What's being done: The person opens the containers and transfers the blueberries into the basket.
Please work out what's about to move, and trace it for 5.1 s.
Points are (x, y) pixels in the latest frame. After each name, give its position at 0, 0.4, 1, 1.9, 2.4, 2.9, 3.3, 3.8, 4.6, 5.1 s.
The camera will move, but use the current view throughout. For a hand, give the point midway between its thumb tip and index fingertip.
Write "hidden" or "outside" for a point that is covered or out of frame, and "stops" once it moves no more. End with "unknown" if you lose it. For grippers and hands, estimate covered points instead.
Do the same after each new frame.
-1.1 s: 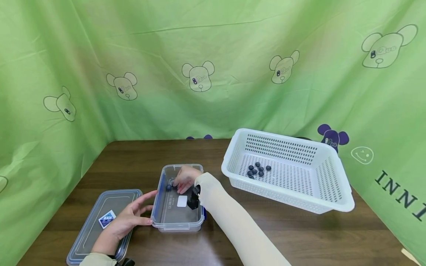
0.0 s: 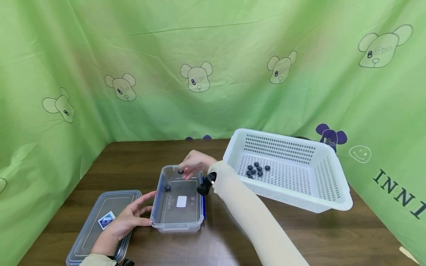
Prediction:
blueberry: (180, 171) (207, 150) (244, 153) (257, 166) stops
right hand: (192, 171) (219, 150) (257, 152) (267, 166) (266, 163) (247, 147) (224, 152) (192, 175) (179, 188) (178, 189)

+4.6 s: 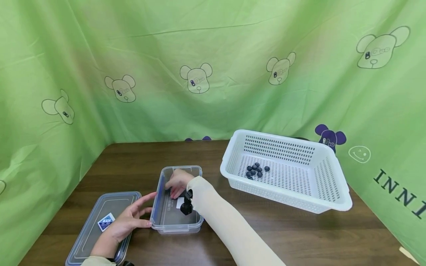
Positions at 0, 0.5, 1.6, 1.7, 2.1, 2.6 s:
blueberry: (167, 189) (167, 189) (194, 160) (202, 156) (229, 149) hidden
right hand: (179, 189) (178, 190) (204, 160) (212, 156) (239, 149) unknown

